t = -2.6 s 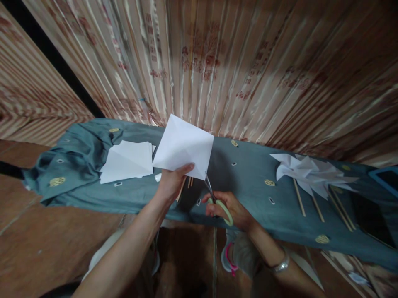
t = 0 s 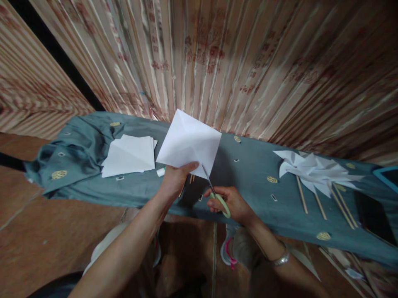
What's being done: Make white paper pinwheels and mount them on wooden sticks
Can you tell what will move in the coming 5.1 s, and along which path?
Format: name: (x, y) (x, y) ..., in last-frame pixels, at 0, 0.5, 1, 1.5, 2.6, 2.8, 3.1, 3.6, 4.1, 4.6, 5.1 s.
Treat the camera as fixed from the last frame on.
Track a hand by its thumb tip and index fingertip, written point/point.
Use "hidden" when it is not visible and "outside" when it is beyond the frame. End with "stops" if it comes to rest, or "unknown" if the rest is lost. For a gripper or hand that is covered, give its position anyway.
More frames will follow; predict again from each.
creased white paper square: (190, 142) (190, 143) (189, 143) (197, 148) (198, 148) (201, 150) stops
left hand: (199, 162)/(189, 146) (199, 162)/(189, 146) (198, 162)/(190, 147) (204, 168)/(199, 159) (204, 170)/(199, 161) (206, 172)/(201, 163) stops

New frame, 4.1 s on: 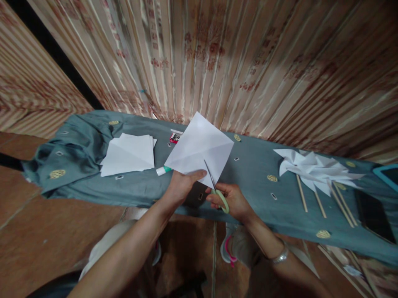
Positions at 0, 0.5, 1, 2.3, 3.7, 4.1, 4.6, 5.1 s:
creased white paper square: (201, 150) (201, 151) (201, 150) (188, 146) (191, 142) (194, 143) (198, 146) (198, 145)
green-handled scissors: (216, 191) (215, 191) (216, 192) (225, 193) (231, 183) (217, 195) (218, 191) (218, 190)
left hand: (206, 171)/(201, 162) (206, 171)/(202, 164) (206, 171)/(202, 163) (195, 163)/(190, 150) (196, 156)/(187, 146) (196, 155)/(187, 146) (201, 158)/(188, 144) (201, 159)/(188, 145)
right hand: (204, 199)/(207, 195) (203, 200)/(205, 195) (204, 199)/(206, 196) (216, 200)/(215, 198) (218, 186)/(217, 181) (207, 201)/(206, 198) (208, 195)/(205, 194) (208, 195)/(205, 193)

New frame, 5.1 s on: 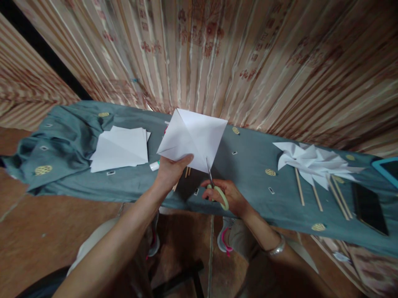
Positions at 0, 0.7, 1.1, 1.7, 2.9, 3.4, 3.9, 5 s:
creased white paper square: (193, 139) (193, 139) (192, 139) (192, 139) (191, 138) (190, 138) (190, 139) (198, 145)
left hand: (196, 154)/(182, 139) (194, 155)/(182, 141) (193, 154)/(182, 141) (193, 154)/(181, 140) (191, 154)/(181, 140) (193, 153)/(181, 140) (195, 155)/(184, 142) (201, 162)/(195, 153)

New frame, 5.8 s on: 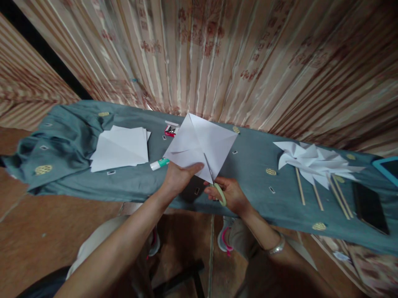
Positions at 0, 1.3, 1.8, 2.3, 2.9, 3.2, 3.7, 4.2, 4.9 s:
creased white paper square: (201, 147) (196, 146) (192, 151) (210, 171) (198, 146) (183, 132) (187, 132) stops
green-handled scissors: (214, 183) (211, 187) (249, 167) (241, 165) (237, 167) (217, 187) (214, 187) stops
left hand: (204, 163)/(198, 155) (202, 160)/(195, 154) (188, 164)/(187, 156) (197, 171)/(200, 169) (203, 159)/(194, 145) (191, 149)/(181, 133) (193, 151)/(183, 134) stops
right hand: (202, 191)/(203, 188) (200, 197)/(200, 191) (240, 167)/(235, 166) (227, 168)/(227, 165) (222, 167)/(222, 164) (209, 192)/(206, 191) (207, 191)/(202, 193) (206, 190)/(203, 193) (203, 192)/(202, 194)

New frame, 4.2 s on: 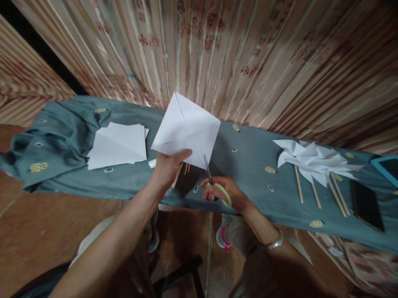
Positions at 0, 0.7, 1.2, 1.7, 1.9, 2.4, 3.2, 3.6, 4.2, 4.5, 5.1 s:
creased white paper square: (187, 131) (188, 131) (187, 131) (187, 130) (187, 130) (185, 131) (184, 132) (177, 126) (171, 121) (173, 123) (175, 124)
green-handled scissors: (213, 183) (212, 183) (211, 183) (210, 183) (210, 183) (210, 183) (206, 180) (199, 173) (192, 169) stops
left hand: (193, 149)/(183, 131) (194, 149)/(183, 131) (192, 150)/(183, 133) (192, 150)/(183, 134) (192, 149)/(182, 133) (194, 150)/(185, 134) (192, 151)/(186, 150) (187, 147)/(179, 132) (184, 145)/(176, 136) (184, 146)/(179, 141) (185, 149)/(180, 144)
right hand: (204, 188)/(202, 190) (202, 190)/(201, 192) (202, 190)/(201, 192) (199, 194)/(201, 191) (199, 194)/(202, 191) (199, 193)/(202, 190) (194, 189)/(198, 187) (187, 181)/(191, 182) (180, 177)/(184, 177) stops

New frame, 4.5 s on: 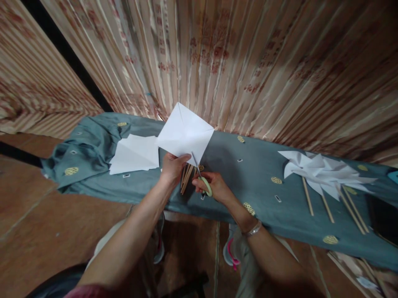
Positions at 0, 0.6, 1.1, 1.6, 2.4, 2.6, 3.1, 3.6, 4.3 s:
creased white paper square: (185, 135) (187, 136) (187, 136) (187, 135) (189, 138) (187, 140) (190, 143) stops

